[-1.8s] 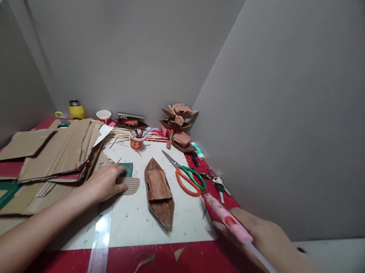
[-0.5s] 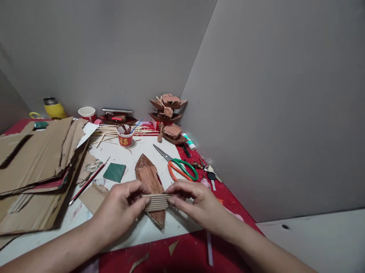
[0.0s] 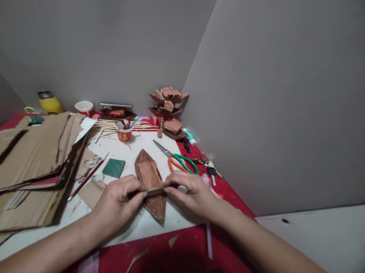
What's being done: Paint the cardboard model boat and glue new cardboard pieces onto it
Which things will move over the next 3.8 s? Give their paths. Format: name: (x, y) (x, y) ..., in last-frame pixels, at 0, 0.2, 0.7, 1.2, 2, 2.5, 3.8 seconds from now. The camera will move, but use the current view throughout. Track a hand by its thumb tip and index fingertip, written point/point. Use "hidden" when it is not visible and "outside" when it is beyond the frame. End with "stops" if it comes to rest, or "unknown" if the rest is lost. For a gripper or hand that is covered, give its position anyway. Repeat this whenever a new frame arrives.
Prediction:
left hand: (144, 192)/(146, 200) (144, 191)/(144, 200) (139, 170)/(141, 163) (145, 166)/(146, 161) (145, 168)/(146, 167) (146, 168)/(146, 169) (147, 170)/(149, 168)
right hand: (165, 188)/(164, 192) (165, 187)/(164, 191) (165, 186)/(164, 190) (158, 192)/(157, 195) (158, 191)/(162, 196) (156, 192)/(163, 196) (155, 202)/(148, 165)

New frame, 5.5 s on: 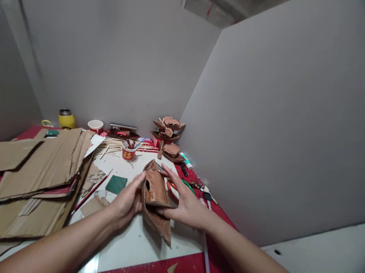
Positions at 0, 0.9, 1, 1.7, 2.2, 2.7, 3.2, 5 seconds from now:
small corrugated cardboard piece: (158, 206) (148, 204) (150, 205) (147, 202) (152, 208) (151, 209) (148, 206) (142, 199)
brown cardboard model boat: (156, 197) (148, 196) (149, 197) (147, 196) (150, 201) (151, 202) (149, 199) (140, 186)
left hand: (147, 172)/(153, 170) (145, 173)/(148, 170) (145, 174)/(147, 170) (143, 174)/(149, 171) (145, 175)/(154, 173) (146, 173)/(155, 172) (144, 173)/(156, 177) (131, 162)/(142, 162)
right hand: (159, 210)/(162, 165) (159, 203)/(159, 208) (159, 203)/(160, 208) (159, 201)/(153, 195) (158, 211)/(152, 190) (150, 212)/(144, 167) (165, 209)/(160, 191) (183, 188)/(183, 193)

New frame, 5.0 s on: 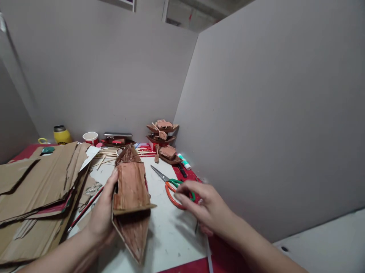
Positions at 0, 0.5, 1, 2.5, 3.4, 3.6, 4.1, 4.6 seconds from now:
small corrugated cardboard piece: (134, 210) (112, 186) (70, 211) (105, 202) (112, 197) (112, 196) (123, 203) (123, 202)
brown cardboard model boat: (132, 197) (113, 180) (78, 195) (110, 192) (118, 190) (118, 188) (125, 193) (125, 193)
scissors with green and orange handles: (172, 185) (171, 186) (175, 183) (164, 201) (171, 202) (171, 200) (169, 204) (170, 203)
left hand: (121, 173)/(132, 171) (107, 161)/(126, 161) (72, 153)/(110, 161) (109, 176)/(124, 168) (110, 169)/(126, 166) (112, 168)/(126, 166) (120, 173)/(136, 175) (120, 169)/(136, 170)
right hand: (175, 194)/(177, 199) (178, 196)/(179, 191) (179, 193)/(176, 190) (161, 219)/(170, 196) (169, 218)/(185, 209) (169, 221)/(184, 205) (169, 228)/(187, 210) (171, 221)/(187, 209)

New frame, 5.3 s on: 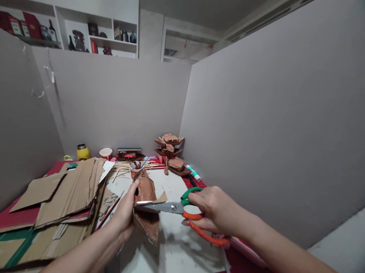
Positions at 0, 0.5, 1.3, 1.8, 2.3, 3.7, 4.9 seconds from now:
small corrugated cardboard piece: (146, 209) (146, 210) (140, 200) (137, 196) (154, 214) (170, 231) (161, 238)
brown cardboard model boat: (147, 200) (147, 202) (141, 193) (138, 190) (154, 208) (169, 225) (165, 227)
scissors with green and orange handles: (182, 209) (179, 208) (198, 217) (191, 217) (192, 207) (186, 215) (202, 200)
left hand: (143, 181)/(151, 181) (143, 181)/(151, 183) (138, 175)/(149, 178) (134, 172)/(147, 177) (150, 189)/(161, 194) (166, 203)/(170, 206) (161, 201)/(176, 214)
right hand: (182, 220)/(196, 213) (181, 220)/(193, 210) (189, 227)/(203, 220) (183, 237)/(191, 237) (180, 218)/(187, 218) (178, 228)/(183, 216) (188, 201)/(191, 203)

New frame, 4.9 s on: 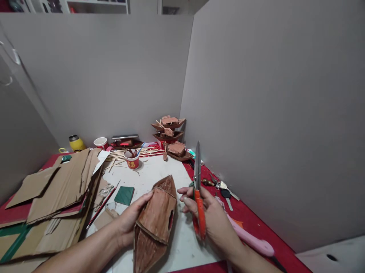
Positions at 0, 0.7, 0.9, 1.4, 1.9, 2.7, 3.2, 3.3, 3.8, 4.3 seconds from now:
small corrugated cardboard piece: (151, 234) (144, 218) (152, 200) (157, 187) (145, 187) (126, 251) (110, 246) (108, 246) (115, 254) (115, 255)
brown cardboard model boat: (156, 221) (159, 213) (166, 198) (172, 189) (161, 196) (128, 234) (113, 234) (111, 235) (119, 243) (120, 245)
scissors with green and orange handles: (197, 193) (195, 190) (204, 185) (213, 185) (203, 204) (195, 231) (170, 242) (169, 242) (165, 250) (166, 251)
left hand: (153, 193)/(169, 207) (146, 188)/(162, 197) (140, 181)/(152, 182) (130, 179)/(137, 165) (158, 218)/(139, 173) (118, 222)/(139, 207) (104, 219)/(123, 217) (103, 218)/(120, 220) (108, 223)/(128, 221) (111, 223)/(130, 219)
right hand: (181, 195)/(186, 195) (181, 194)/(184, 190) (190, 186)/(190, 188) (199, 184)/(194, 184) (189, 210)/(190, 206) (185, 267)/(188, 255) outside/(183, 261) outside/(179, 256) outside/(178, 258) (170, 268)/(180, 259)

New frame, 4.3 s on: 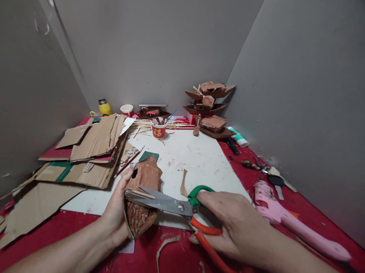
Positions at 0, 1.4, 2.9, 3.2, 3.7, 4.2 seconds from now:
scissors with green and orange handles: (189, 209) (194, 206) (202, 196) (204, 199) (194, 205) (192, 202)
right hand: (193, 224)/(206, 220) (195, 220)/(213, 219) (202, 207)/(221, 211) (197, 214)/(209, 205) (192, 219)/(208, 211) (194, 213)/(212, 211)

